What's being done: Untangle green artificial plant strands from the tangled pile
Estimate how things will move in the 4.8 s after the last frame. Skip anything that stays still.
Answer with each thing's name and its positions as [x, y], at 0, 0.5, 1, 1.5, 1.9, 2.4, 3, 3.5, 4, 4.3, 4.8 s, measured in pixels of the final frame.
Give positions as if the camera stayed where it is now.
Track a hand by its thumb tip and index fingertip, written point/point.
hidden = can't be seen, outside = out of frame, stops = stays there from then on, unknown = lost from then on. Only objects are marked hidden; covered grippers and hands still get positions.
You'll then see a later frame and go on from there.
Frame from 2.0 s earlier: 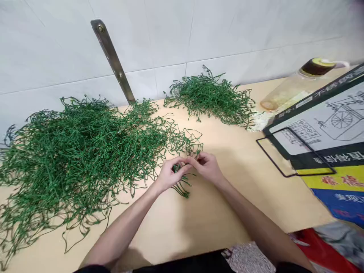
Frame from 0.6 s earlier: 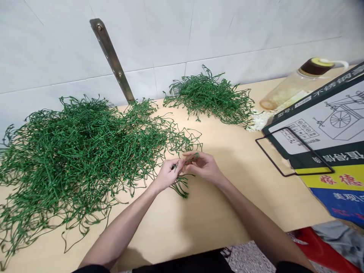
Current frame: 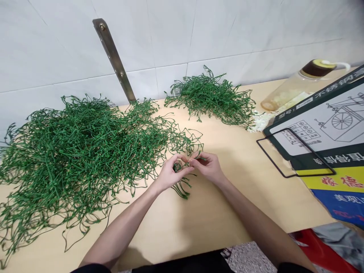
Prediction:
small bunch of green plant strands: [180, 177] [182, 179] [182, 183] [181, 171] [178, 166] [179, 165] [174, 169] [175, 176] [178, 179] stops
left hand: [193, 167]/[187, 163] [189, 165]/[184, 175] [193, 168]/[181, 181] [174, 147]/[178, 156] [169, 146]/[170, 159] [184, 161]/[170, 159] [176, 166]/[162, 161] [181, 173]/[167, 163] [184, 175]/[170, 165] [186, 178]/[173, 167] [185, 174]/[170, 166]
right hand: [188, 160]/[190, 163] [186, 160]/[194, 167] [197, 146]/[202, 156] [192, 151]/[193, 140] [183, 166]/[182, 151] [190, 165]/[195, 160] [191, 175]/[195, 173] [190, 169]/[187, 166] [188, 173]/[190, 163] [188, 173]/[191, 163] [194, 164]/[190, 164]

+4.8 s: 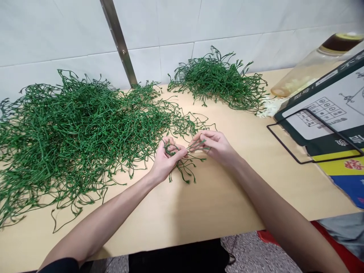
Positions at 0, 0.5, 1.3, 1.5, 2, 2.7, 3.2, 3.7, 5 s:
small bunch of green plant strands: [180, 159] [179, 159] [181, 162] [181, 162] [180, 161] [184, 158] [182, 151] [180, 154] [179, 155]
left hand: [189, 150]/[172, 145] [189, 148]/[170, 144] [195, 158]/[178, 148] [196, 157]/[177, 148] [190, 151]/[174, 146] [192, 153]/[177, 149] [190, 150]/[182, 149] [186, 146]/[179, 146] [185, 145]/[178, 142]
right hand: [200, 138]/[195, 142] [197, 149]/[192, 140] [186, 153]/[194, 145] [186, 154]/[196, 146] [190, 152]/[189, 144] [200, 128]/[200, 123] [197, 140]/[193, 129] [192, 147]/[189, 136] [192, 146]/[191, 141]

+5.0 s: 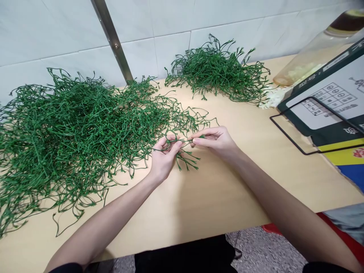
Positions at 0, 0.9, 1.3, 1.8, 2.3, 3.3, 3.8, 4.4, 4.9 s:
small bunch of green plant strands: [180, 152] [179, 150] [178, 148] [178, 145] [181, 145] [182, 154] [186, 157] [183, 162] [186, 161]
left hand: [185, 142]/[178, 139] [183, 141]/[169, 149] [182, 139]/[165, 151] [182, 142]/[169, 146] [177, 147]/[174, 149] [190, 143]/[186, 151] [197, 153]/[191, 149] [190, 145]/[189, 154] [198, 154]/[192, 149]
right hand: [192, 142]/[191, 136] [194, 139]/[193, 131] [194, 139]/[195, 132] [195, 138]/[196, 132] [195, 138]/[196, 131] [194, 146]/[189, 135] [192, 143]/[196, 138] [192, 151]/[191, 136] [187, 146]/[194, 140]

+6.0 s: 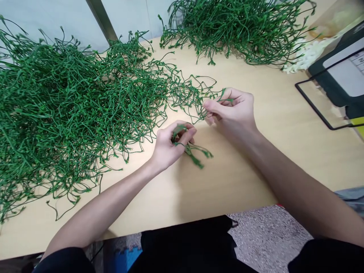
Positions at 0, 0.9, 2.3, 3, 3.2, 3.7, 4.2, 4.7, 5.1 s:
small bunch of green plant strands: [187, 144] [181, 127] [179, 133] [181, 132] [178, 131] [179, 135] [185, 138] [183, 140] [182, 141]
left hand: [199, 130]/[194, 132] [192, 125]/[190, 120] [193, 123]/[188, 121] [191, 123]/[185, 125] [189, 119]/[182, 123] [191, 122]/[184, 125] [199, 129]/[191, 128] [197, 130]/[189, 135] [198, 134]/[185, 136]
right hand: [198, 104]/[221, 109] [195, 121]/[203, 113] [190, 127]/[190, 117] [191, 128]/[193, 109] [191, 126]/[192, 105] [192, 130]/[187, 114] [190, 125]/[203, 123] [187, 126]/[207, 125] [185, 126]/[205, 125]

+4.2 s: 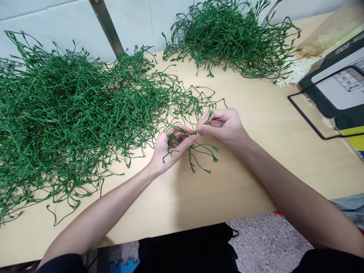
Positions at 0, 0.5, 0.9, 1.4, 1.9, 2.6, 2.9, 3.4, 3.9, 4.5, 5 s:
small bunch of green plant strands: [185, 145] [184, 147] [183, 147] [182, 147] [181, 147] [183, 145] [182, 144] [178, 138] [179, 134] [179, 136] [172, 132]
left hand: [199, 137]/[192, 135] [197, 138]/[190, 141] [198, 141]/[186, 143] [197, 141]/[184, 145] [197, 140]/[180, 147] [197, 141]/[181, 145] [192, 134]/[179, 142] [189, 133]/[180, 137] [189, 132]/[186, 129] [190, 132]/[189, 134] [184, 128]/[182, 130]
right hand: [191, 133]/[202, 131] [188, 133]/[207, 132] [186, 133]/[205, 133] [187, 129]/[204, 134] [186, 140]/[197, 135] [187, 133]/[199, 123] [201, 107]/[214, 105] [189, 129]/[192, 124] [195, 123]/[201, 111] [194, 130]/[199, 104] [192, 134]/[197, 117]

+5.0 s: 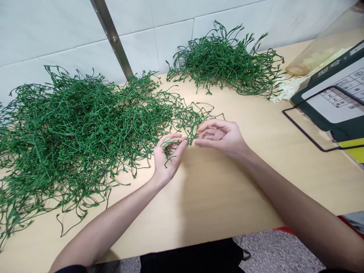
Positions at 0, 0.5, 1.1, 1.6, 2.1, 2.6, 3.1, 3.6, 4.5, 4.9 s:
small bunch of green plant strands: [176, 144] [178, 147] [175, 146] [181, 155] [181, 156] [181, 158] [180, 157] [179, 155] [183, 149] [176, 145]
left hand: [187, 141]/[185, 142] [193, 144]/[191, 143] [188, 140]/[180, 138] [193, 144]/[182, 147] [197, 150]/[188, 148] [194, 146]/[186, 150] [198, 147]/[187, 150] [194, 143]/[184, 149] [194, 145]/[187, 144] [187, 136]/[181, 139]
right hand: [195, 146]/[198, 131] [193, 146]/[204, 128] [197, 144]/[201, 130] [194, 147]/[189, 136] [191, 145]/[199, 144] [194, 151]/[192, 137] [191, 146]/[195, 142] [195, 153]/[192, 136] [197, 127]/[201, 123] [197, 134]/[194, 129]

